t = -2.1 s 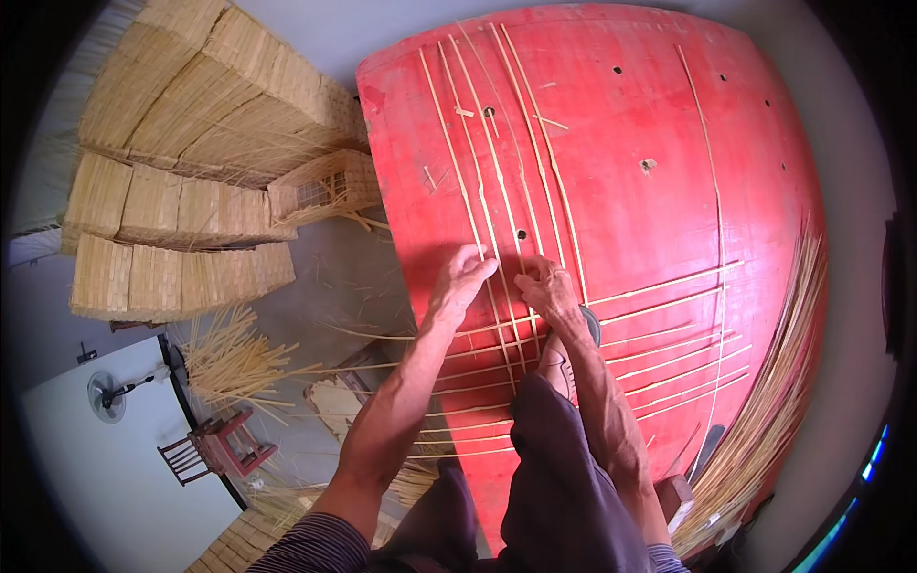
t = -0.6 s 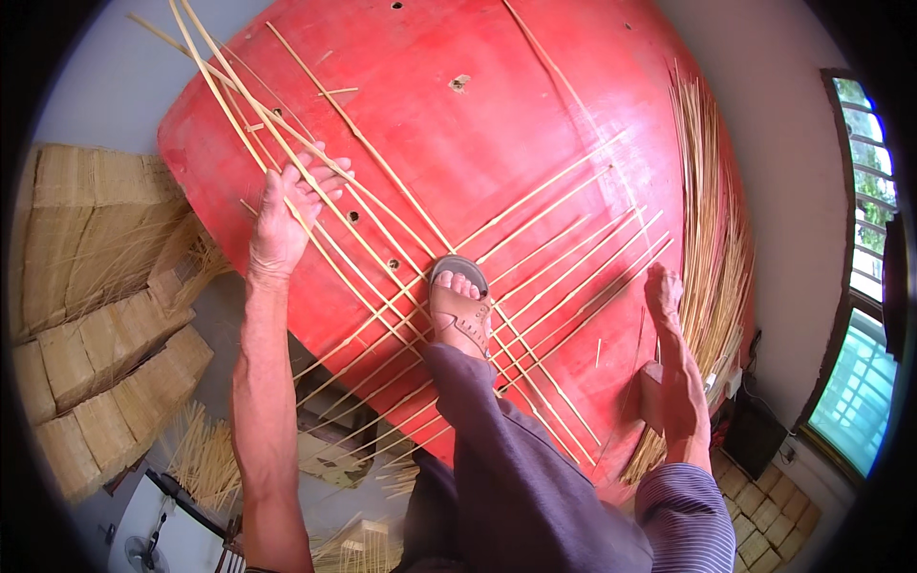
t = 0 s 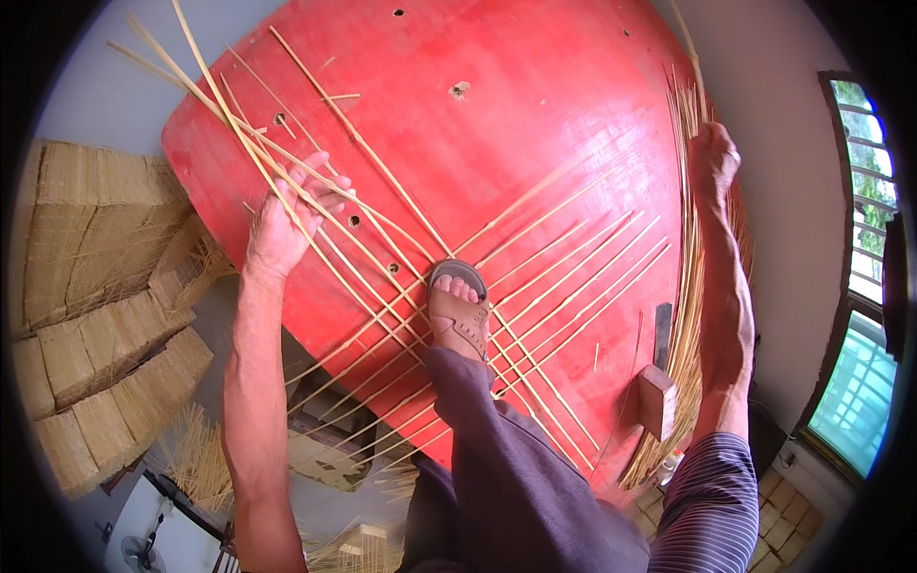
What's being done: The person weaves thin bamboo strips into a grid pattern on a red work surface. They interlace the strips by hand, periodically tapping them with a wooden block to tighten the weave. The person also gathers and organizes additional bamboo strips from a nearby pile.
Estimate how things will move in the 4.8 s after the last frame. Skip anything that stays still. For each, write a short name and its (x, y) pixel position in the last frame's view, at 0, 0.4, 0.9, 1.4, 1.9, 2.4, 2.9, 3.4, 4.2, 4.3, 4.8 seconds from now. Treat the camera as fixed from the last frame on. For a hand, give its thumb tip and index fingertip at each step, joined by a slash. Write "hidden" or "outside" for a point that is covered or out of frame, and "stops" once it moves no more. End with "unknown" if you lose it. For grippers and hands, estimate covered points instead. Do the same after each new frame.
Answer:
long thin bamboo strip: (705, 115) (588, 119) (360, 177) (375, 223) (395, 218) (395, 221) (365, 250) (384, 266) (388, 268) (388, 267) (402, 259)
thin bamboo lattice strip: (351, 289) (367, 286) (351, 287) (356, 335) stops
thin bamboo lattice strip: (368, 285) (366, 283) (372, 323) stops
thin bamboo lattice strip: (384, 271) (383, 268) (388, 310) stops
left hand: (284, 167)/(325, 155) (296, 176)/(326, 148) (264, 214)/(275, 205) (291, 274)/(287, 264) (295, 279)/(295, 276) (308, 285)/(302, 279) (323, 296)/(318, 278) (349, 314)/(345, 299) (350, 312)/(347, 299) (348, 311)/(346, 299) (356, 340)/(346, 325)
right hand: (704, 125)/(701, 129) (476, 173)/(457, 157) (448, 150)/(466, 146) (471, 161)/(489, 146) (480, 157)/(499, 145) (483, 157)/(498, 148) (429, 204)/(433, 199) (448, 218)/(449, 212) (450, 218)/(451, 212) (448, 216)/(450, 211) (466, 252)/(470, 249)

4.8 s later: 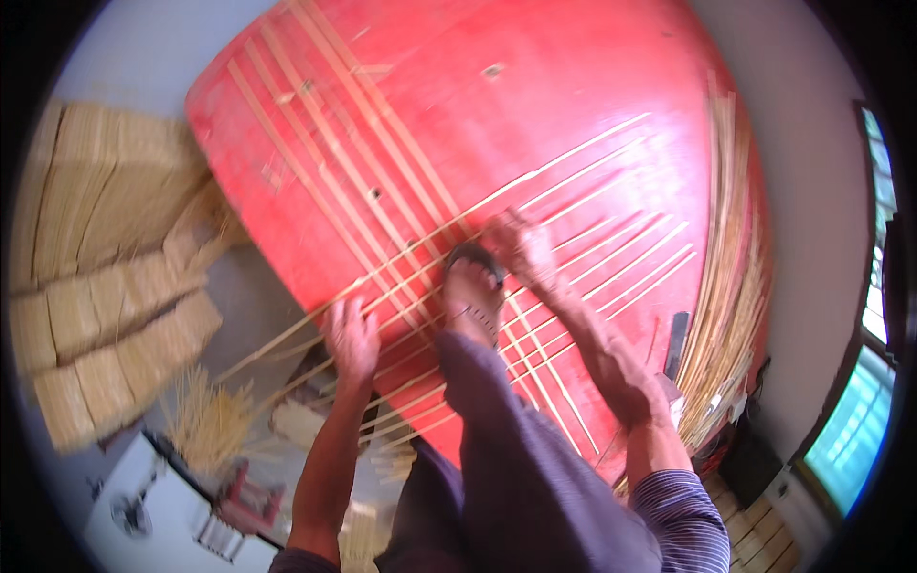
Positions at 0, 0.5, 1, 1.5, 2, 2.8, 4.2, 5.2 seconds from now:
long thin bamboo strip: (427, 238) (429, 225) (438, 221) (443, 220) (470, 210) stops
thin bamboo lattice strip: (380, 284) (380, 284) (380, 284) (380, 284) (380, 284) (356, 267) (371, 262) (371, 262)
thin bamboo lattice strip: (397, 276) (397, 276) (397, 276) (397, 276) (397, 276) (373, 260) (415, 243) (408, 251)
very thin bamboo lattice strip: (433, 251) (433, 251) (433, 251) (433, 251) (433, 251) (415, 237) (424, 223) (415, 236)
thin bamboo lattice strip: (447, 236) (447, 236) (447, 236) (447, 236) (447, 236) (447, 236) (421, 182) (439, 226)
thin bamboo lattice strip: (461, 222) (461, 222) (461, 222) (461, 222) (440, 199) (419, 167) (419, 167) (457, 218)
left hand: (371, 315)/(362, 299) (354, 315)/(349, 316) (348, 316)/(344, 316) (352, 319)/(346, 318) (332, 246)/(331, 234) (334, 192)/(326, 195) (361, 159)/(388, 134) (326, 161)/(360, 147)
right hand: (493, 237)/(497, 235) (392, 232)/(407, 221) (388, 233)/(405, 221) (390, 233)/(407, 223) (442, 177)/(448, 179) (397, 206)/(395, 208) (415, 188)/(418, 185) (689, 301)/(687, 302)

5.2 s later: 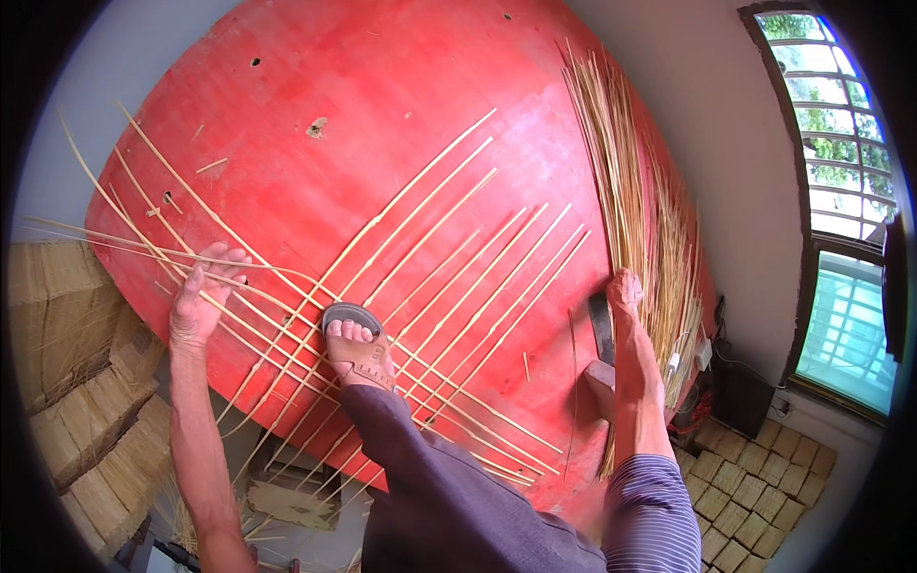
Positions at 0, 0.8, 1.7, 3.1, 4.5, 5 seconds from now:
long thin bamboo strip: hidden hidden (342, 196) (292, 238) (245, 238) (293, 248)
thin bamboo lattice strip: (264, 338) (267, 337) (268, 345) (283, 339) (269, 346) (261, 338)
left hand: (195, 268)/(224, 243) (197, 268)/(227, 242) (161, 263)/(206, 238) (173, 335)/(185, 319) (175, 287)/(188, 269) (217, 328)/(223, 319)
right hand: (619, 277)/(617, 280) (625, 278)/(626, 282) (319, 199)/(326, 200) (340, 206)/(350, 200) (294, 206)/(301, 201) (325, 205)/(334, 198)

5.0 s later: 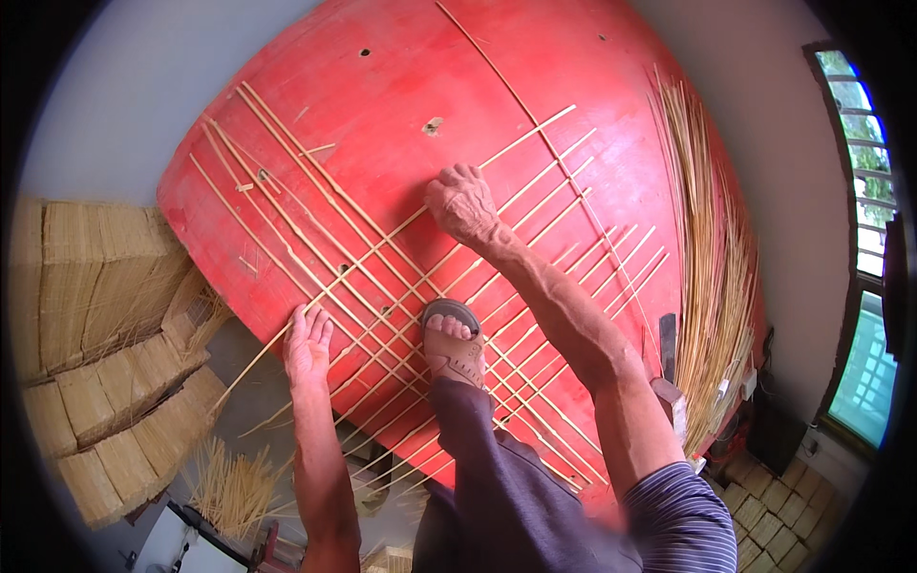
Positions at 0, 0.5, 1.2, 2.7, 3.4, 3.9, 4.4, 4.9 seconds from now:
long thin bamboo strip: (384, 241) (390, 237) (364, 268) (388, 287) stops
long thin bamboo strip: (576, 189) (576, 189) (576, 189) (576, 189) (576, 189) (572, 168) (490, 171) (247, 218)
thin bamboo lattice strip: (344, 331) (344, 331) (344, 331) (340, 329) (340, 332) (328, 346) (326, 349) (330, 342)
thin bamboo lattice strip: (374, 311) (374, 311) (374, 311) (374, 311) (367, 310) (353, 327) (346, 328) (352, 322)
very thin bamboo lattice strip: (391, 298) (391, 298) (391, 298) (391, 298) (388, 293) (368, 314) (364, 312) (373, 305)
thin bamboo lattice strip: (423, 275) (423, 275) (423, 275) (371, 215) (414, 276) stops
left hand: (296, 312)/(302, 304) (300, 309)/(307, 308) (313, 327)/(309, 314) (305, 267)/(309, 257) (280, 209)/(290, 180) (254, 186)/(280, 174) (208, 190)/(275, 173) (206, 194)/(259, 186)
right hand: (428, 203)/(436, 197) (502, 152)/(520, 132) (409, 231)/(411, 225) (378, 241)/(383, 238) (370, 245)/(361, 243) (630, 250)/(636, 254) (615, 131)/(601, 132) (344, 197)/(363, 207)

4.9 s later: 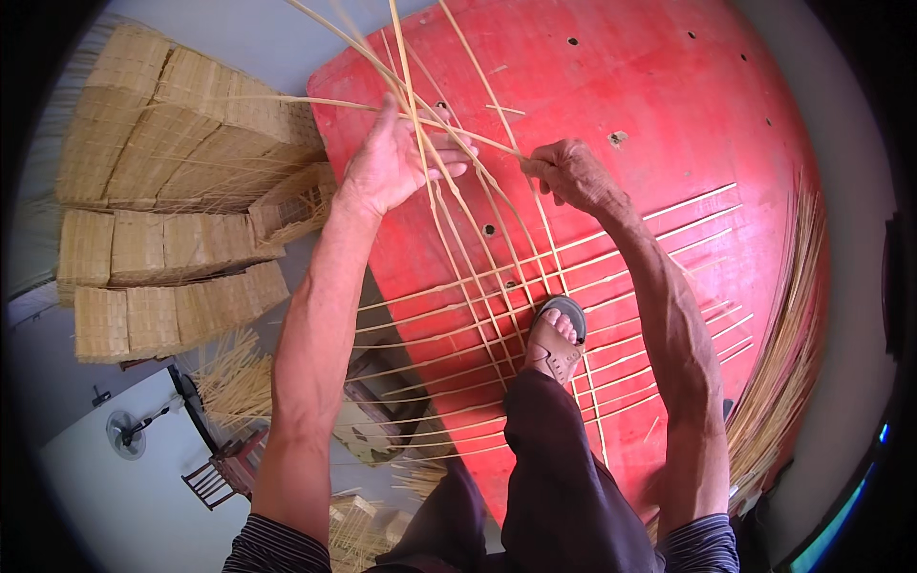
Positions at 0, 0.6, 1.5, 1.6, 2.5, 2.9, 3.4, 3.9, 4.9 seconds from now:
long thin bamboo strip: (473, 136) (476, 183) (527, 195) (527, 195) (523, 198) (483, 202) (484, 239) (484, 243) (508, 234)
left hand: (396, 95)/(452, 114) (374, 194)/(388, 196) (371, 220)/(383, 219) (370, 220)/(382, 219) (385, 226)/(387, 230) (428, 224)/(428, 207) (440, 269)/(439, 254) (440, 271)/(441, 259) (527, 191)/(533, 179)
right hand: (524, 164)/(536, 181) (588, 173)/(600, 177) (580, 184)/(588, 180) (580, 184)/(588, 180) (581, 184)/(587, 179) (559, 181)/(558, 179) (557, 215)/(559, 210) (557, 222)/(559, 216) (566, 280)/(574, 277)

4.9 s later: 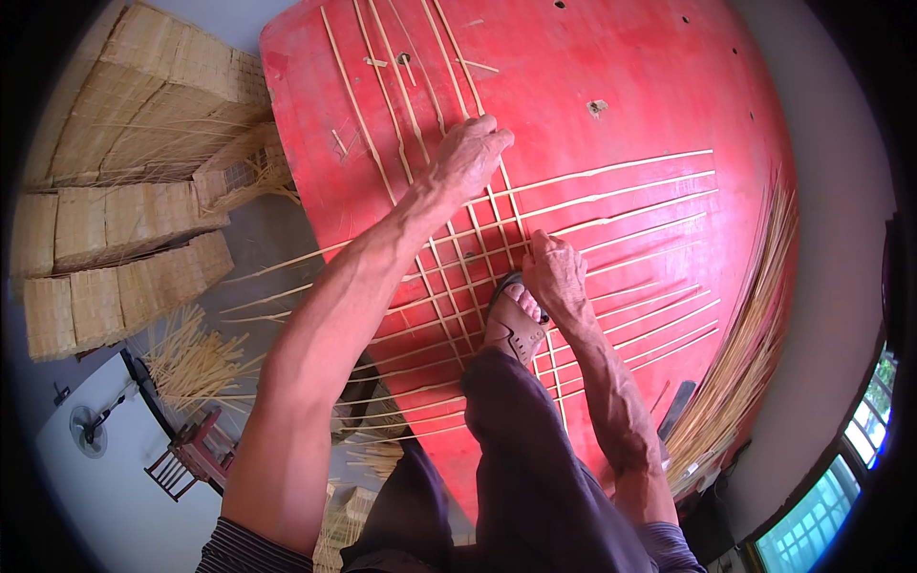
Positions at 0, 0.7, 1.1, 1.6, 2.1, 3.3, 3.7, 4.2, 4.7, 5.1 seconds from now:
very thin bamboo lattice strip: (489, 265) (489, 265) (489, 265) (489, 265) (489, 265) (489, 265) (489, 265) (489, 265) (461, 196) (468, 198)
thin bamboo lattice strip: (509, 255) (509, 255) (509, 255) (509, 255) (509, 255) (491, 184) (487, 182) (498, 162) (490, 195) (498, 191)
thin bamboo lattice strip: (520, 226) (526, 226) (516, 189) stops
left hand: (494, 156)/(503, 143) (504, 160)/(505, 145) (502, 140)/(499, 120) (508, 115)/(485, 116) (514, 155)/(516, 157) (486, 140)/(476, 131) (489, 148)/(485, 150) (498, 174)/(492, 176) (450, 124)/(441, 130) (471, 158)/(470, 171)
right hand: (531, 253)/(540, 250) (536, 253)/(542, 250) (518, 193)/(509, 214) (519, 190)/(510, 213) (518, 190)/(508, 216) (501, 195)/(492, 219) (494, 194)/(487, 216) (498, 190)/(497, 213) (471, 202)/(461, 220) (479, 201)/(470, 220)

